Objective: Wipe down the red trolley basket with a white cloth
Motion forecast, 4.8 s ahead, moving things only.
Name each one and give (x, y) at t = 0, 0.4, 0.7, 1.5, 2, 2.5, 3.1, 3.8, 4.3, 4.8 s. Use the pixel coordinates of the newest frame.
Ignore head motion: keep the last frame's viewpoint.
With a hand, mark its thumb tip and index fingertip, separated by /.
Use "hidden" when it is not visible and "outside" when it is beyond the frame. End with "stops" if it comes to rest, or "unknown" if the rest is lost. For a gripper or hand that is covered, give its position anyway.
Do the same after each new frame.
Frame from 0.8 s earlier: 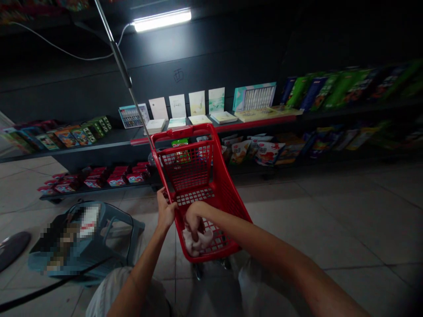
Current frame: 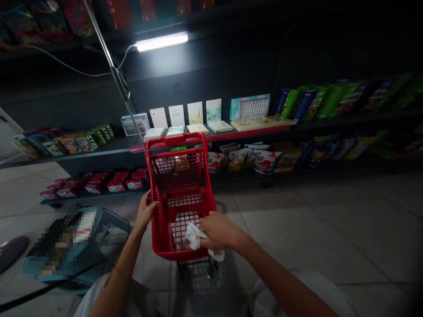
red shopping trolley: (182, 197) (179, 195) (178, 195) (177, 189) (183, 188) (187, 190) (186, 192) (195, 184) (200, 182) (206, 185)
white cloth: (196, 237) (193, 235) (191, 233) (182, 226) (175, 226) (181, 231) (188, 201) (183, 202) (206, 189) (175, 215)
left hand: (158, 201)/(154, 189) (177, 240)/(185, 236) (182, 242)/(180, 247) (167, 230)/(163, 238) (166, 228)/(166, 233) (165, 233)/(160, 243) (150, 227)/(145, 237) (162, 224)/(166, 226) (163, 222)/(160, 231) (164, 219)/(164, 229)
right hand: (201, 242)/(205, 237) (195, 241)/(200, 235) (193, 241)/(195, 232) (184, 238)/(186, 230) (177, 242)/(178, 233) (186, 244)/(187, 232) (193, 206)/(195, 201) (186, 205)/(187, 200) (211, 187)/(215, 188) (175, 214)/(182, 215)

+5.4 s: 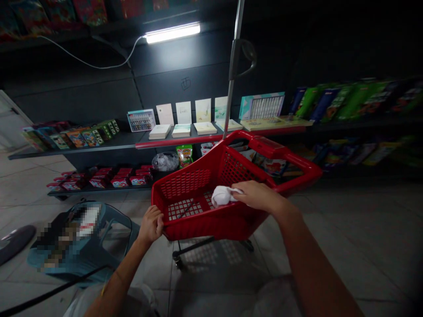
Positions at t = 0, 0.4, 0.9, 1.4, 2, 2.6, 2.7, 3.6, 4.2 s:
red shopping trolley: (217, 187) (218, 185) (214, 179) (213, 178) (208, 175) stops
white cloth: (223, 195) (214, 200) (197, 195) (196, 188) (195, 197) (194, 197) (194, 197) (202, 189) (190, 205)
left hand: (162, 216)/(161, 226) (163, 215)/(162, 225) (168, 209)/(169, 214) (176, 210)/(172, 214) (172, 207)/(169, 209) (170, 208)/(168, 203) (170, 208)/(168, 203) (170, 209)/(169, 203) (179, 201)/(176, 189)
right hand: (234, 193)/(235, 196) (217, 199)/(221, 200) (199, 195)/(204, 195) (204, 195)/(203, 189) (206, 204)/(198, 199) (206, 201)/(198, 194) (207, 202)/(199, 194) (210, 193)/(203, 188) (191, 204)/(191, 210)

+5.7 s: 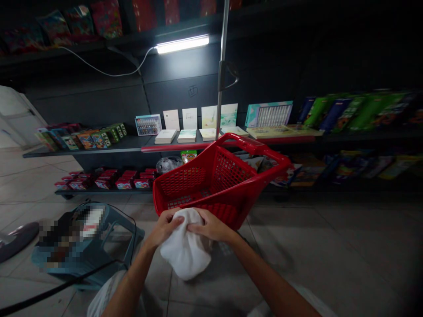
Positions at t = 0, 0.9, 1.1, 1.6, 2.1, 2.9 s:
white cloth: (186, 243) (200, 197) (204, 198) (247, 184) (208, 198) (234, 189)
left hand: (184, 219)/(184, 222) (186, 212)/(184, 209) (185, 214)/(185, 208) (175, 220)/(178, 204) (177, 212)/(179, 205) (168, 224)/(176, 209)
right hand: (187, 229)/(184, 219) (195, 213)/(192, 199) (192, 211)/(190, 198) (236, 186)/(232, 178) (190, 206)/(186, 198) (220, 195)/(216, 190)

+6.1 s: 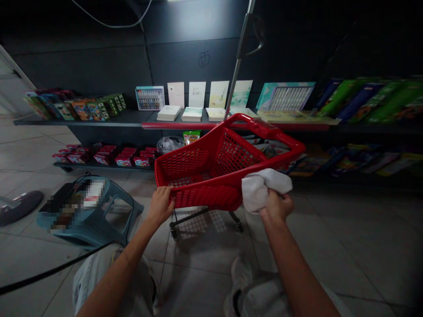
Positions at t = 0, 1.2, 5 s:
white cloth: hidden (214, 188) (217, 205)

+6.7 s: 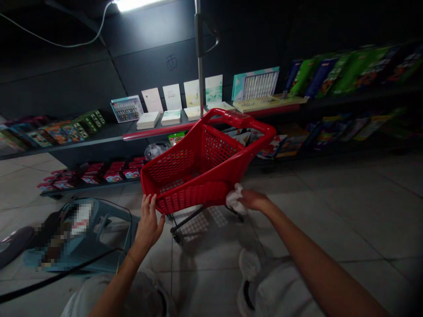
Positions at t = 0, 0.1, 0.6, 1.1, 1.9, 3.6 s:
white cloth: (235, 199) (248, 173) (234, 181) (205, 185) (255, 166) (241, 189)
right hand: (240, 195)/(242, 194) (249, 181)/(253, 181) (240, 182)/(240, 180) (213, 185)/(211, 175) (255, 174)/(257, 168) (245, 187)/(247, 186)

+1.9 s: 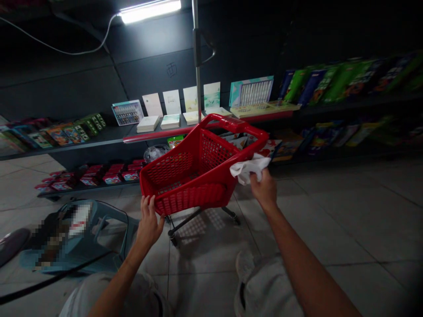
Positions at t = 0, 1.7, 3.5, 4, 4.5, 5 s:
white cloth: (249, 168) (237, 190) (198, 208) (205, 182) (179, 181) (168, 182)
left hand: (161, 214)/(155, 196) (159, 216)/(154, 197) (158, 214)/(152, 196) (159, 215)/(152, 196) (168, 218)/(166, 199) (171, 203)/(170, 191)
right hand: (248, 175)/(251, 170) (240, 188)/(242, 188) (197, 205)/(197, 205) (207, 183)/(207, 178) (185, 190)/(177, 181) (175, 193)/(170, 186)

